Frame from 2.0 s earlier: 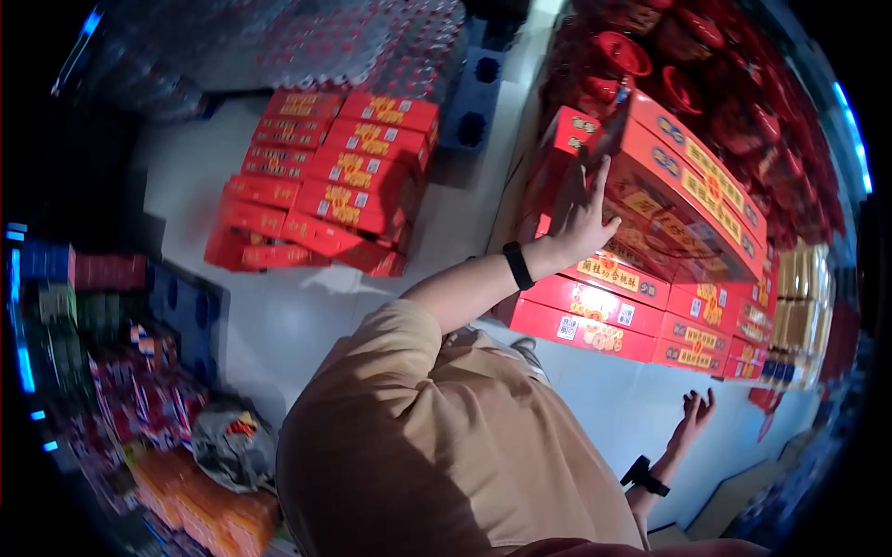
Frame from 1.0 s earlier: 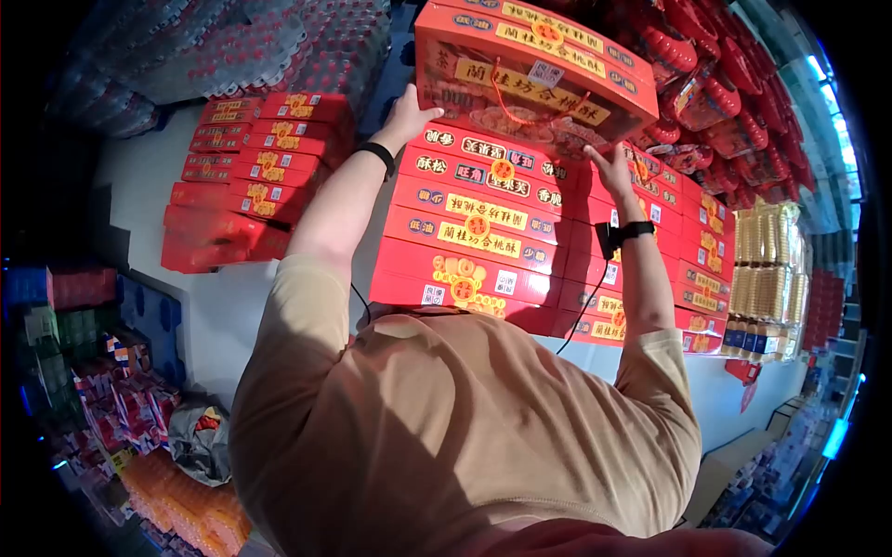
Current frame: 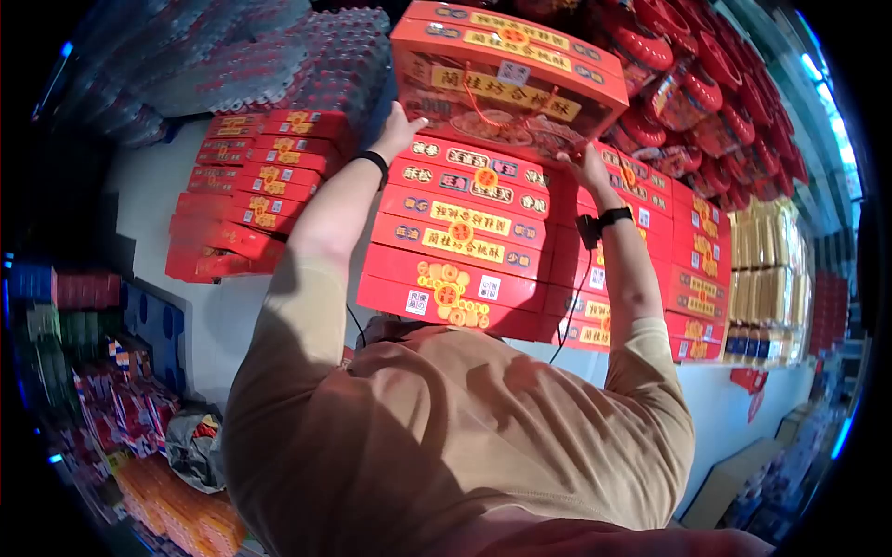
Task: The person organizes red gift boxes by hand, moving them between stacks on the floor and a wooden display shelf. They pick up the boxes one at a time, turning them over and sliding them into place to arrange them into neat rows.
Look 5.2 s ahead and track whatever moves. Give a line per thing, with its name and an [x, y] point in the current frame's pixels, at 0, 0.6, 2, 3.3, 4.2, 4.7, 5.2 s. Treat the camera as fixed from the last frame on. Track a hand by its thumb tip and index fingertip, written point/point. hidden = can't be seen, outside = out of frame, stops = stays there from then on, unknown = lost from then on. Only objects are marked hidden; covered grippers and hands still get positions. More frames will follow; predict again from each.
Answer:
red cookie gift box: [304, 124] [304, 124] [304, 124] [300, 127] [267, 95] [183, 131] [294, 321]
left hand: [425, 119]/[398, 104] [426, 118]/[393, 104] [251, 381]/[254, 382] [221, 283]/[222, 288] [226, 313]/[225, 315] [184, 256]/[172, 231] [240, 302]/[239, 280]
right hand: [559, 153]/[573, 150] [561, 159]/[576, 153] [285, 288]/[290, 254] [321, 133]/[321, 110] [277, 112]/[287, 84] [200, 222]/[184, 171] [298, 464]/[303, 468]

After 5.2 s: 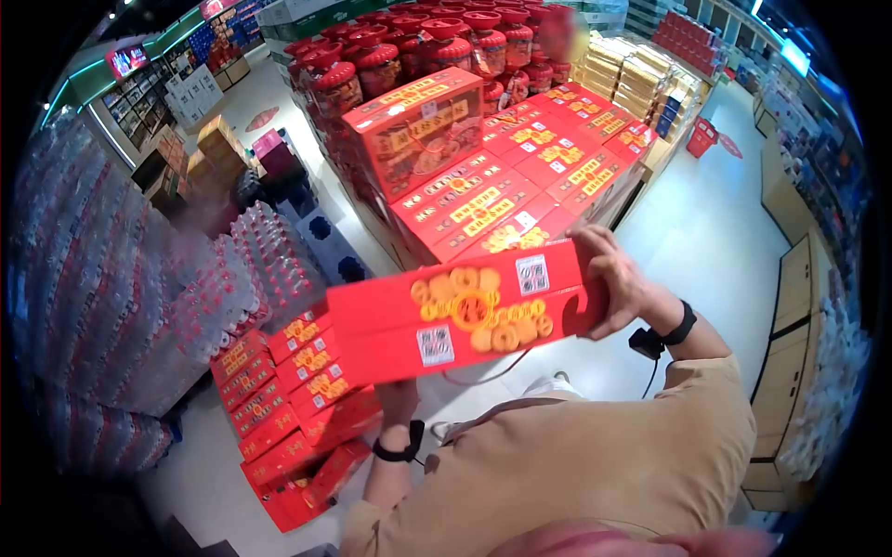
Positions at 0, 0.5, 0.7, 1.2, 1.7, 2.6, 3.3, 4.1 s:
red cookie gift box: [467, 309] [608, 246] [606, 208] [583, 115] [575, 98] [516, 93] [499, 91] [500, 89]
left hand: [411, 365]/[394, 350] [539, 319]/[526, 309] [562, 280]/[537, 268] [559, 182]/[530, 168] [568, 132]/[538, 128] [525, 121]/[489, 138] [526, 110]/[492, 128] [528, 113]/[490, 127]
right hand: [586, 329]/[589, 270] [693, 233]/[703, 196] [686, 202]/[687, 163] [648, 125]/[638, 97] [619, 95]/[604, 73] [563, 100]/[559, 90] [545, 99]/[542, 89] [544, 95]/[540, 77]

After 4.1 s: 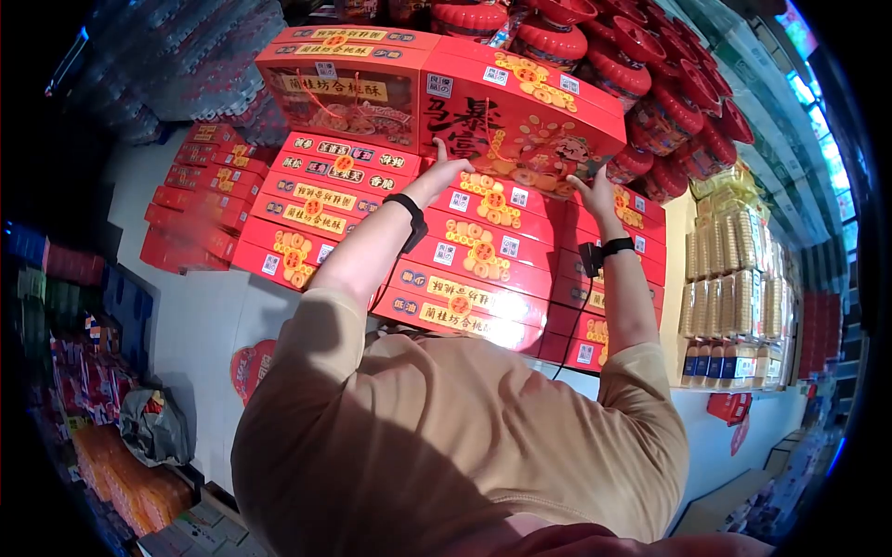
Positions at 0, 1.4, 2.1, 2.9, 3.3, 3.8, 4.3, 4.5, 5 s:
left hand: [477, 167]/[433, 140] [478, 151]/[444, 138] [483, 160]/[450, 138] [403, 224]/[412, 220] [295, 327]/[298, 336] [207, 382]/[214, 387] [187, 398]/[195, 407] [166, 384]/[175, 393] [143, 330]/[144, 336]
right hand: [569, 176]/[599, 153] [582, 141]/[612, 118] [587, 141]/[616, 119] [594, 261]/[599, 254] [496, 317]/[508, 318] [304, 342]/[320, 332] [205, 337]/[212, 321] [174, 306]/[180, 292] [188, 232]/[197, 227]

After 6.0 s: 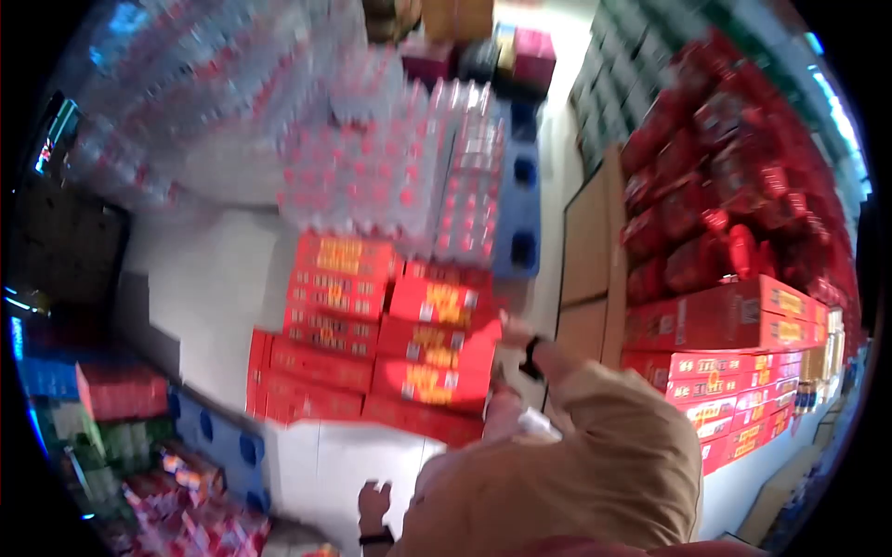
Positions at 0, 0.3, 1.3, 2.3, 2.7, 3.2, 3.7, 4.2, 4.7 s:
red cookie gift box: [440, 304] [444, 305] [514, 305] [536, 317] [537, 313] [538, 311] [552, 349] [626, 446] [684, 535]
red walnut pastry gift box with yellow label: [344, 256] [344, 256] [344, 256] [359, 250] [365, 252] [387, 260] [439, 301] [603, 413] [743, 540]
left hand: [389, 484]/[374, 480] [440, 487]/[428, 488] [385, 268]/[359, 278] [391, 237]/[361, 257] [408, 247]/[375, 270] [420, 254]/[387, 281] [450, 296]/[423, 296] [527, 506]/[491, 468] unknown
right hand: [491, 345]/[500, 312] [473, 332]/[479, 298] [540, 341]/[553, 313] [553, 354]/[572, 335] [552, 351]/[574, 334] [550, 352]/[573, 332] [561, 394]/[595, 369] [635, 516]/[671, 481] outside/[714, 553]

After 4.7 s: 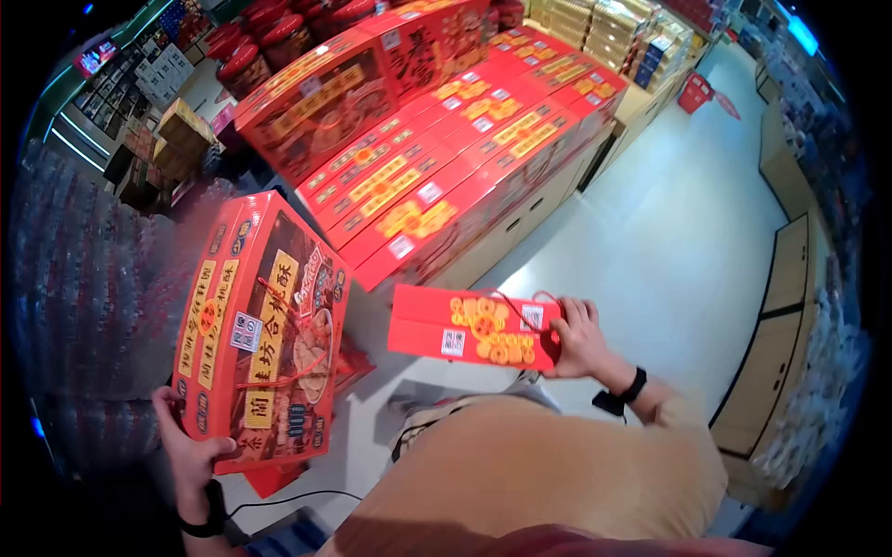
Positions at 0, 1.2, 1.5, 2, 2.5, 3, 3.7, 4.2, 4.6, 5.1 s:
red cookie gift box: [474, 329] [723, 190] [709, 174] [648, 86] [570, 62] [548, 45] [546, 45] [540, 47] [544, 50] [549, 55]
red walnut pastry gift box with yellow label: [262, 331] [551, 34] [546, 48] [535, 35] [539, 10] [535, 3] stops
left hand: [224, 440]/[178, 391] [549, 29]/outside [532, 54]/[526, 14] [491, 50]/[506, 10] [524, 18]/outside [553, 78]/[547, 43] [552, 77]/[525, 37] [549, 75]/[502, 45] [546, 77]/[502, 46] [577, 96]/[538, 92]
right hand: [547, 367]/[554, 321] [734, 257]/[761, 242] [737, 234]/[757, 209] [699, 110]/[706, 84] [630, 57]/[620, 28] [592, 67]/[589, 44] [603, 44]/[569, 31] [603, 42]/[571, 28] [601, 36]/[572, 25] [601, 49]/[596, 31]

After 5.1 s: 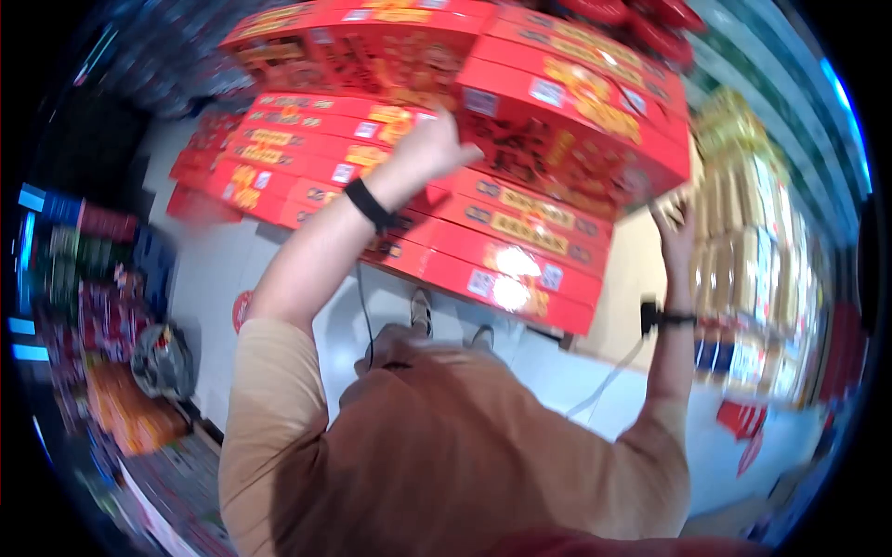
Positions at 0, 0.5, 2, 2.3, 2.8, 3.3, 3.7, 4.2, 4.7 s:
left hand: [479, 154]/[444, 110] [178, 411]/[151, 390] [78, 218]/[61, 213] [75, 201]/[61, 197] [91, 162]/[82, 154] [137, 93]/[133, 82] [197, 130]/[200, 130] [214, 128]/[220, 114] [227, 118]/[240, 100]
right hand: [654, 209]/[679, 195] [504, 284]/[516, 267] [216, 156]/[210, 146] [193, 154]/[191, 143] [194, 152]/[197, 138] [232, 102]/[238, 89] [245, 116]/[255, 105] [256, 140]/[267, 124] [260, 132]/[271, 116]

